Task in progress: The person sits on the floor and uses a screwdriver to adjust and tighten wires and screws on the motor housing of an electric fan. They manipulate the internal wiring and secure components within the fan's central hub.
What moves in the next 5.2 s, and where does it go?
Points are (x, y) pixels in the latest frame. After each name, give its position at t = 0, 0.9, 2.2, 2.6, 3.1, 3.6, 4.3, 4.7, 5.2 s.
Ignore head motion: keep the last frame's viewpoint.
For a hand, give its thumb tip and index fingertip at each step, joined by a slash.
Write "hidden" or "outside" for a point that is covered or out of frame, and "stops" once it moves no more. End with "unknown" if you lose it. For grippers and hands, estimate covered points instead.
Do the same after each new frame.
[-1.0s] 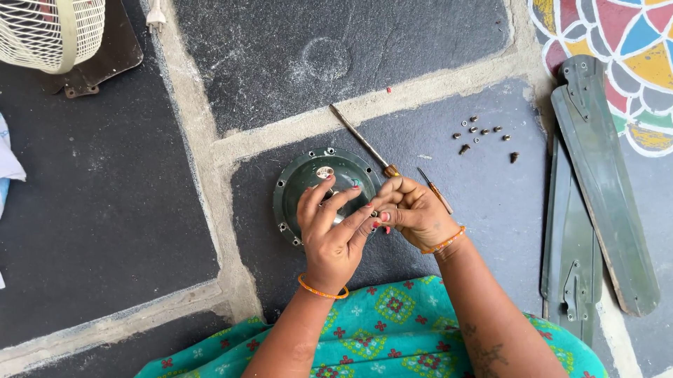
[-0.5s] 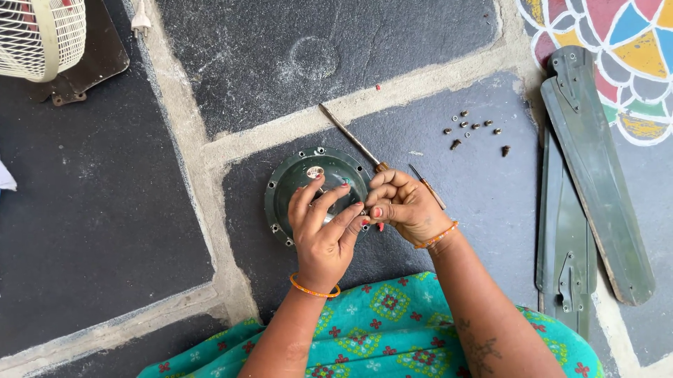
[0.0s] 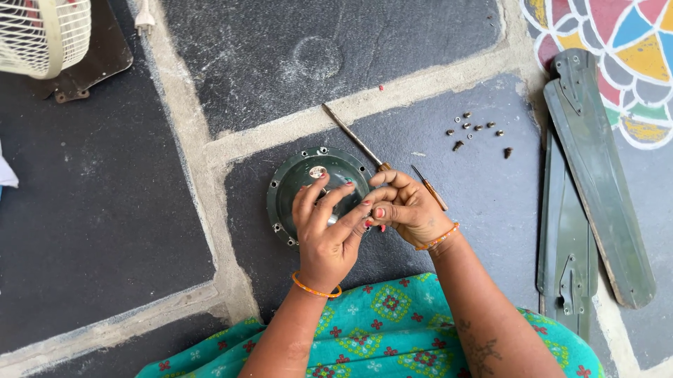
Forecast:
small metal screw: (369, 213) hidden hidden hidden (368, 189) hidden hidden hidden (368, 191)
left hand: (370, 219)/(372, 202) (348, 205)/(341, 182) (333, 220)/(310, 172) (336, 219)/(293, 169) (339, 219)/(286, 165) (341, 221)/(288, 166) stops
right hand: (380, 209)/(374, 183) (384, 179)/(392, 158) (387, 200)/(370, 180) (393, 202)/(382, 188) (376, 191)/(377, 172) (374, 191)/(376, 177) (370, 198)/(367, 178) (368, 197)/(369, 178) (398, 173)/(399, 163)

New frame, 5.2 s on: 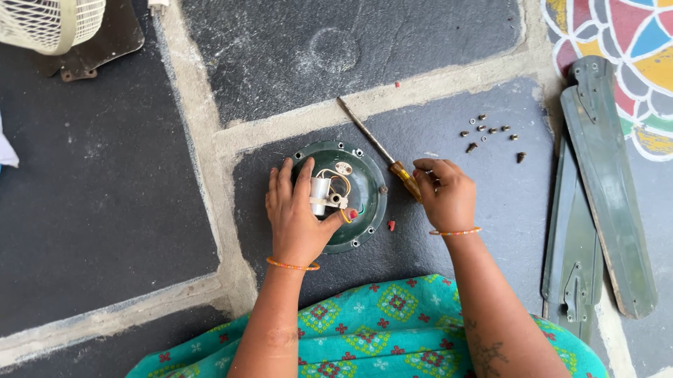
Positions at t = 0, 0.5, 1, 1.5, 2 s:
long screwdriver with amber handle: (381, 149) (387, 143) (433, 158) (458, 209) (473, 232)
left hand: (355, 214)/(309, 161) (348, 213)/(310, 160) (329, 244)/(297, 205) (329, 253)/(313, 221) (318, 227)/(286, 202)
right hand: (415, 172)/(416, 163) (408, 193)/(415, 174) (454, 175)/(471, 155) (457, 213)/(475, 198) (474, 244)/(509, 220)

